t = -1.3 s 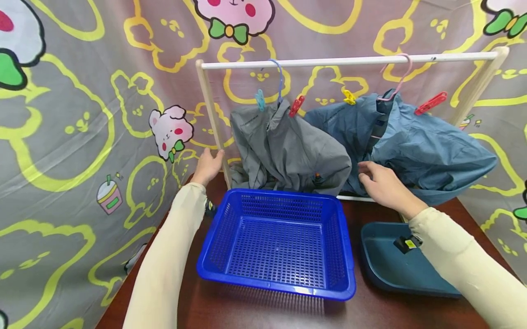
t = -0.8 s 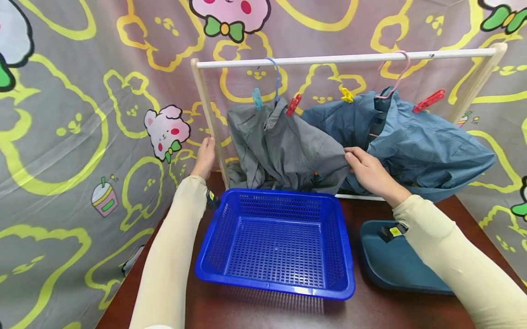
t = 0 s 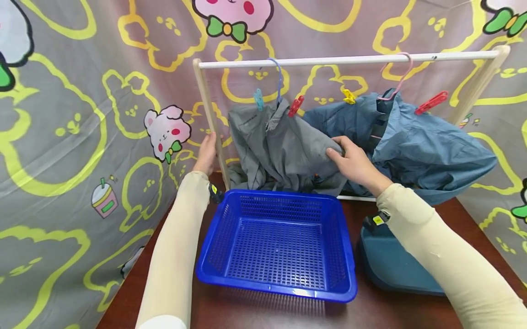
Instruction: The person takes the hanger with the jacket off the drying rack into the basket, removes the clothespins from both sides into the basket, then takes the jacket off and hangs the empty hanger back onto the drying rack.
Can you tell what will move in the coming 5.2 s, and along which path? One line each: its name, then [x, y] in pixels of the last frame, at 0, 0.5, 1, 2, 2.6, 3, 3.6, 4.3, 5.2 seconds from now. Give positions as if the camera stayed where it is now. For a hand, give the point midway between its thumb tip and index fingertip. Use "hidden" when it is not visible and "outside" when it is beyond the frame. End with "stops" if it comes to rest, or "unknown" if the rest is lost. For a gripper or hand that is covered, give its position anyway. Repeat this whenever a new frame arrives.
gray jacket: [287, 151] [287, 150] [289, 150] [294, 146] [299, 151] [300, 165] [302, 177] [304, 182] [307, 189]
blue hanger: [278, 99] [279, 99] [281, 98] [287, 89] [292, 95] [293, 117] [296, 140] [298, 155] [302, 163]
red clothespin: [296, 105] [297, 105] [299, 103] [307, 93] [314, 100] [317, 120] [321, 142] [323, 156] [326, 164]
light blue clothespin: [259, 99] [259, 98] [261, 98] [264, 92] [266, 100] [265, 125] [269, 147] [271, 163] [276, 172]
left hand: [215, 133] [215, 133] [215, 132] [215, 131] [216, 131] [215, 130] [215, 133] [242, 163] [259, 188]
right hand: [329, 146] [325, 144] [329, 142] [344, 132] [351, 138] [356, 153] [360, 171] [362, 184] [364, 189]

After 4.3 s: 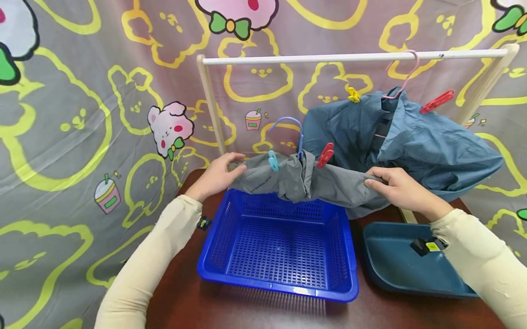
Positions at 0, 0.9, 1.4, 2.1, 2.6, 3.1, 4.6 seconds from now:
red clothespin: [325, 154] [329, 163] [329, 161] [329, 161] [329, 160] [327, 161] [352, 175]
light blue clothespin: [273, 161] [278, 171] stops
left hand: [244, 161] [261, 185] [261, 186] [262, 186] [262, 186] [262, 187] [258, 184]
right hand: [365, 183] [366, 189] [363, 184] [343, 161] [334, 153] [329, 152] [354, 165]

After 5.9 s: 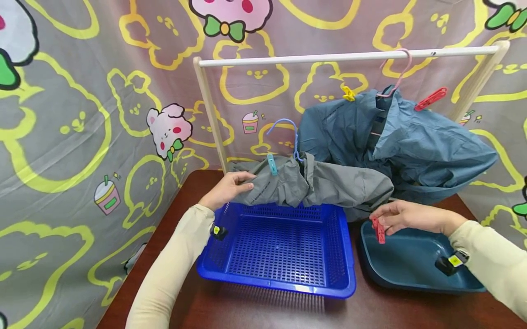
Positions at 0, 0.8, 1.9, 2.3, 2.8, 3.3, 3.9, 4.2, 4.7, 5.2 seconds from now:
gray jacket: [307, 185] [308, 183] [308, 183] [308, 183] [309, 184] [308, 186] [303, 192] stops
blue hanger: [296, 156] [297, 156] [298, 154] [298, 154] [300, 154] [300, 156] [306, 145] [307, 146] stops
red clothespin: [379, 230] [381, 243] [374, 249] stops
light blue clothespin: [272, 164] [272, 164] [272, 164] [272, 164] [272, 164] [272, 164] [272, 164] [272, 164] [281, 173] [282, 175]
right hand: [377, 220] [378, 237] [379, 243] [380, 236] [356, 220] [320, 179] [286, 164] [277, 162] [277, 165] [278, 167]

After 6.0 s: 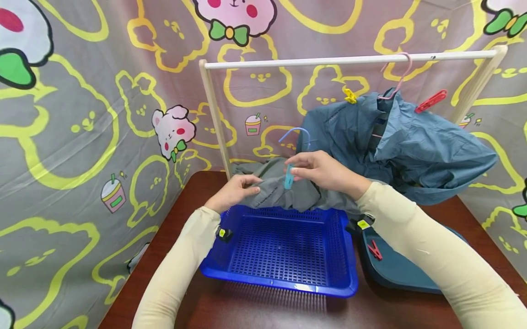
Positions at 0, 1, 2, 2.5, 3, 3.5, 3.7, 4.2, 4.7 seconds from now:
blue hanger: [309, 147] [302, 160] [298, 158] stops
light blue clothespin: [289, 177] [355, 204] [400, 244] [396, 252] [395, 254] [388, 254] stops
right hand: [288, 167] [353, 194] [395, 237] [393, 246] [393, 249] [396, 242] [393, 234] [375, 196] [351, 170]

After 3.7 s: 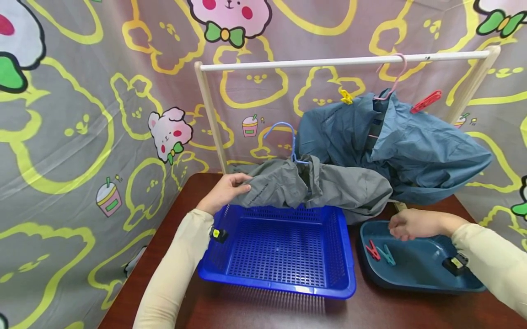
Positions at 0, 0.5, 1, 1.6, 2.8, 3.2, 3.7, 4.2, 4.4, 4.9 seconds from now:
gray jacket: [307, 186] [306, 186] [304, 186] [301, 184] [301, 186] [299, 187] [298, 187] [298, 185] stops
blue hanger: [295, 158] [294, 158] [292, 158] [287, 156] [275, 163] [278, 163] [276, 161] [271, 162] [269, 162] [266, 167]
left hand: [252, 184] [251, 183] [249, 183] [255, 178] [258, 174] [261, 174] [259, 173] [255, 173] [258, 170] [263, 164]
right hand: [391, 234] [372, 196] [348, 171] [342, 172] [347, 172] [334, 172] [330, 174] [341, 172] [340, 170] [341, 166]

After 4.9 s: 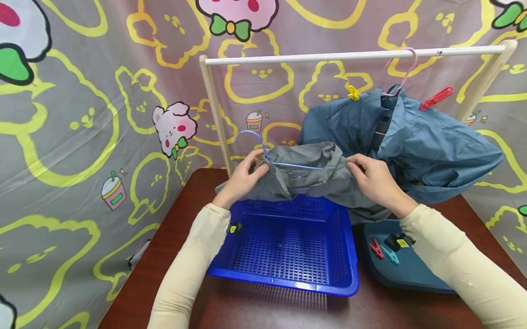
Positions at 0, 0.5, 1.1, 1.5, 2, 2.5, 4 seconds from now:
left hand: [268, 160] [263, 169] [260, 169] [260, 167] [257, 164] stops
right hand: [347, 163] [343, 168] [343, 170] [352, 166] [358, 162] [352, 168] [356, 167]

